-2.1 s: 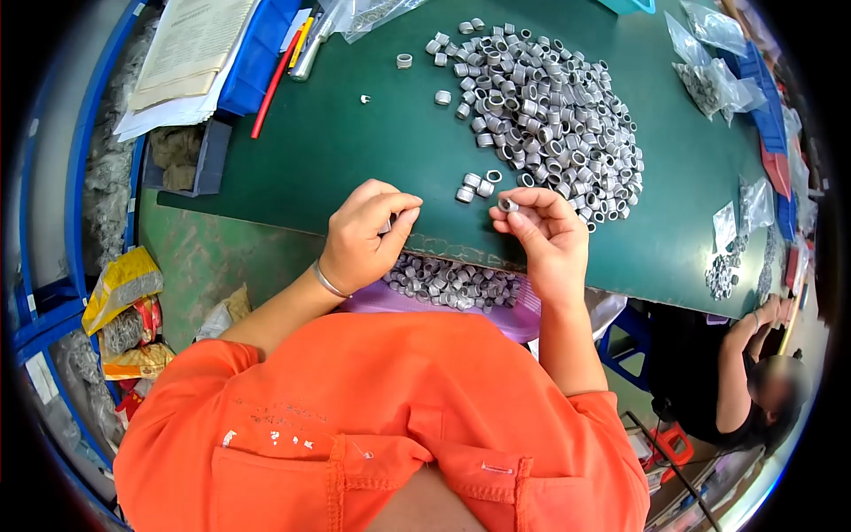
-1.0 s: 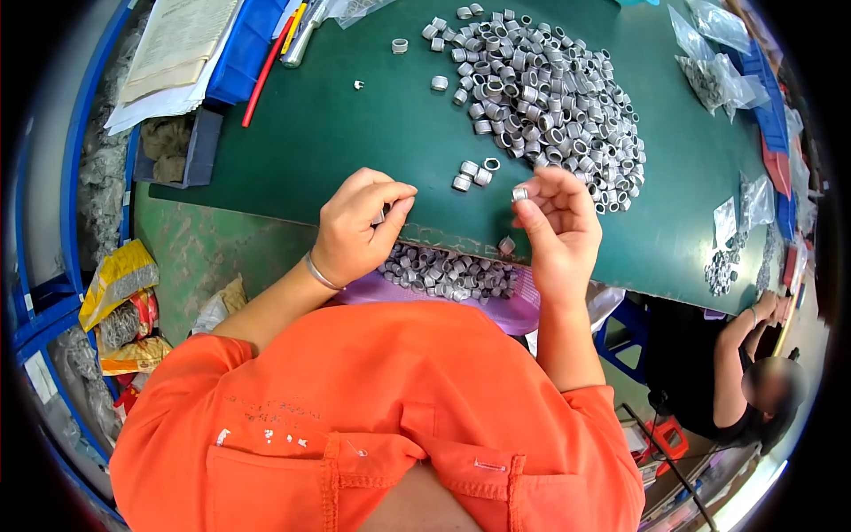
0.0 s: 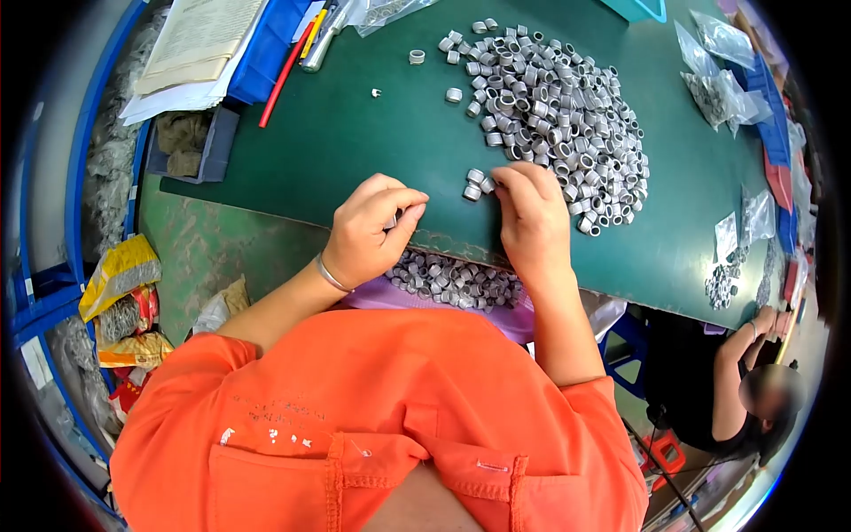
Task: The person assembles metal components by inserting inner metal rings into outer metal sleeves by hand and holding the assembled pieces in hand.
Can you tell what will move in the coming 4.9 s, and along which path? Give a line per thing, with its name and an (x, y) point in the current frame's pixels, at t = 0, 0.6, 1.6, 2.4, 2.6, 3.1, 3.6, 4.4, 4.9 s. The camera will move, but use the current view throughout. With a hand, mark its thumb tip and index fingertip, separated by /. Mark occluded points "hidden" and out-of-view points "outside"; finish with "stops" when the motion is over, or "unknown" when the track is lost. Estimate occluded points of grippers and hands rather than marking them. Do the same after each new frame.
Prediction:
handful of metal sleeves: (392, 219) (395, 218) (380, 185) stops
threaded metal sleeve: (507, 188) (512, 205) hidden hidden hidden hidden hidden hidden hidden
threaded metal sleeve: (487, 185) (487, 185) (498, 208) (473, 261) hidden hidden hidden hidden hidden
threaded metal sleeve: (475, 176) (475, 176) (475, 176) (475, 176) (479, 187) (490, 216) (482, 252) hidden hidden
threaded metal sleeve: (472, 192) (472, 192) (472, 192) (472, 192) (472, 192) (472, 192) (472, 192) (443, 186) (488, 188)
left hand: (416, 204)/(419, 197) (418, 205)/(422, 198) (387, 162)/(393, 174) (371, 140)/(397, 173) stops
right hand: (511, 191)/(503, 170) (509, 217)/(547, 178) (499, 217)/(499, 195) (481, 271)/(484, 258) (474, 201)/(475, 185) (492, 218)/(502, 194) (491, 241)/(506, 232) (439, 201)/(446, 176) (494, 197)/(485, 174)

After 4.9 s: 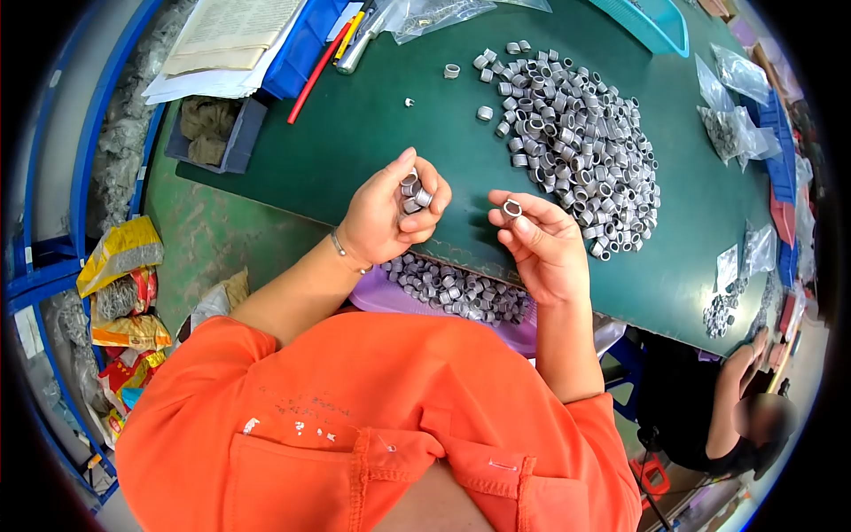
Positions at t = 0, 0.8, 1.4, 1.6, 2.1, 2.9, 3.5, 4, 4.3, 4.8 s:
handful of metal sleeves: (414, 194) (414, 193) (413, 196) (413, 196) (415, 195) (418, 193) (420, 192) (419, 192) (419, 192) (464, 252)
threaded metal sleeve: (512, 207) (505, 229) hidden hidden hidden hidden hidden hidden hidden hidden
threaded metal sleeve: hidden hidden hidden hidden hidden (525, 233) (525, 233) (537, 249) (539, 253) hidden
right hand: (519, 218)/(512, 195) (506, 243)/(512, 227) (448, 75)/(461, 56) (457, 136)/(465, 114) (548, 233)/(557, 208) (553, 258)/(556, 240) (531, 259)/(535, 246) (533, 260)/(553, 241) (537, 265)/(578, 227) (538, 269)/(544, 262)

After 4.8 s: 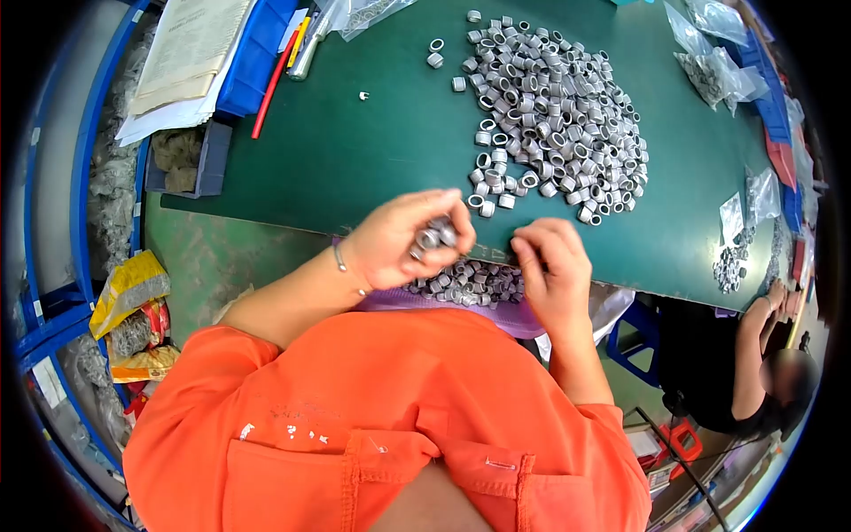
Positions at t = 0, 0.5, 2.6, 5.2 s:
handful of metal sleeves: (435, 237) (396, 195) (394, 194) hidden
left hand: (442, 184)/(459, 222) (391, 151)/(411, 181) (386, 149)/(406, 179) unknown
right hand: (520, 243)/(525, 235) (514, 215)/(519, 205) (520, 208)/(523, 189) (531, 226)/(527, 214)

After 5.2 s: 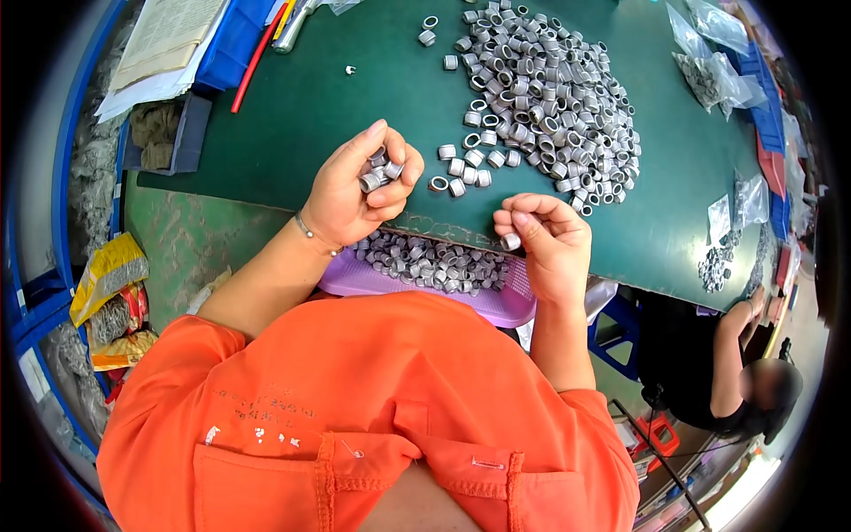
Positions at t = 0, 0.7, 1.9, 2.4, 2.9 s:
threaded metal sleeve: (511, 241) hidden (433, 288) hidden hidden
threaded metal sleeve: (456, 188) (456, 188) (456, 188) (456, 188) (468, 201)
right hand: (519, 212)/(516, 200) (448, 269)/(434, 251) (430, 297)/(440, 276) (462, 275)/(463, 271) (474, 209)/(475, 197)

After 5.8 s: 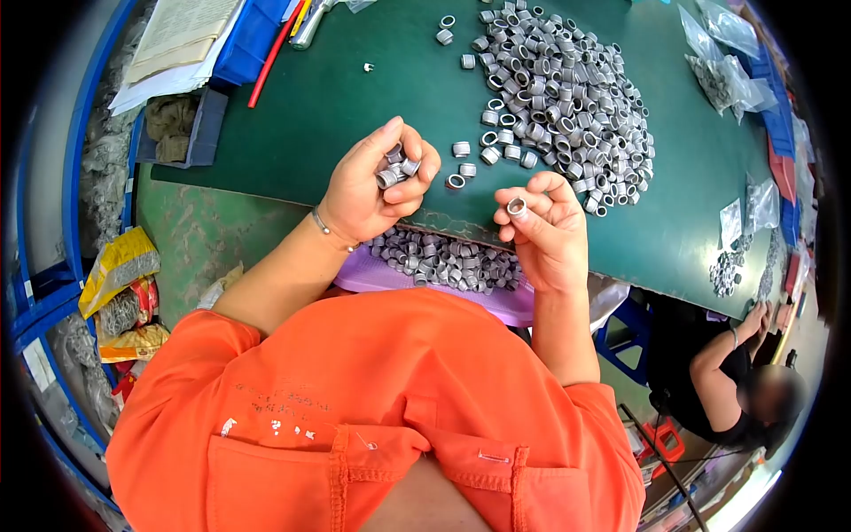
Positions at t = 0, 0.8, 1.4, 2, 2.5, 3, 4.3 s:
threaded metal sleeve: (489, 156) (486, 177) (491, 238) hidden hidden hidden hidden
threaded metal sleeve: (467, 170) (467, 170) (467, 170) (503, 181) (456, 238) hidden hidden
threaded metal sleeve: (455, 181) (455, 181) (455, 181) (455, 181) (455, 181) (480, 190) hidden
threaded metal sleeve: (460, 149) (460, 149) (460, 149) (460, 149) (460, 149) (460, 149) (470, 244)
right hand: (521, 207)/(531, 182) (503, 177)/(504, 168) (507, 211)/(508, 207) (518, 185)/(511, 169) (495, 219)/(495, 211) (483, 194)/(482, 174) (487, 236)/(477, 228)

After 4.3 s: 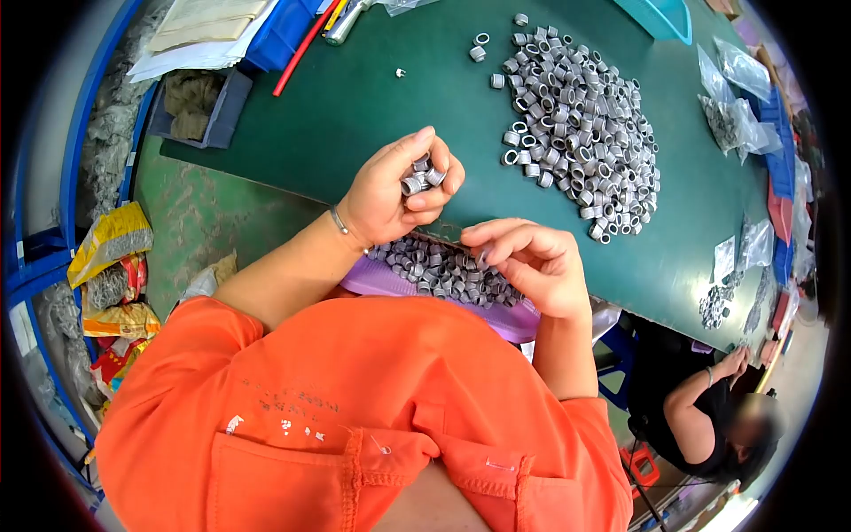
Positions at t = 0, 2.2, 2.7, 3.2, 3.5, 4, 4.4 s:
threaded metal sleeve: hidden (518, 212) (528, 227) (496, 262) hidden hidden hidden
right hand: (501, 253)/(494, 244) (521, 220)/(529, 200) (530, 236)/(536, 214) (523, 250)/(525, 251) (513, 222)/(528, 206) (521, 243)/(523, 236) (521, 209)/(526, 194)

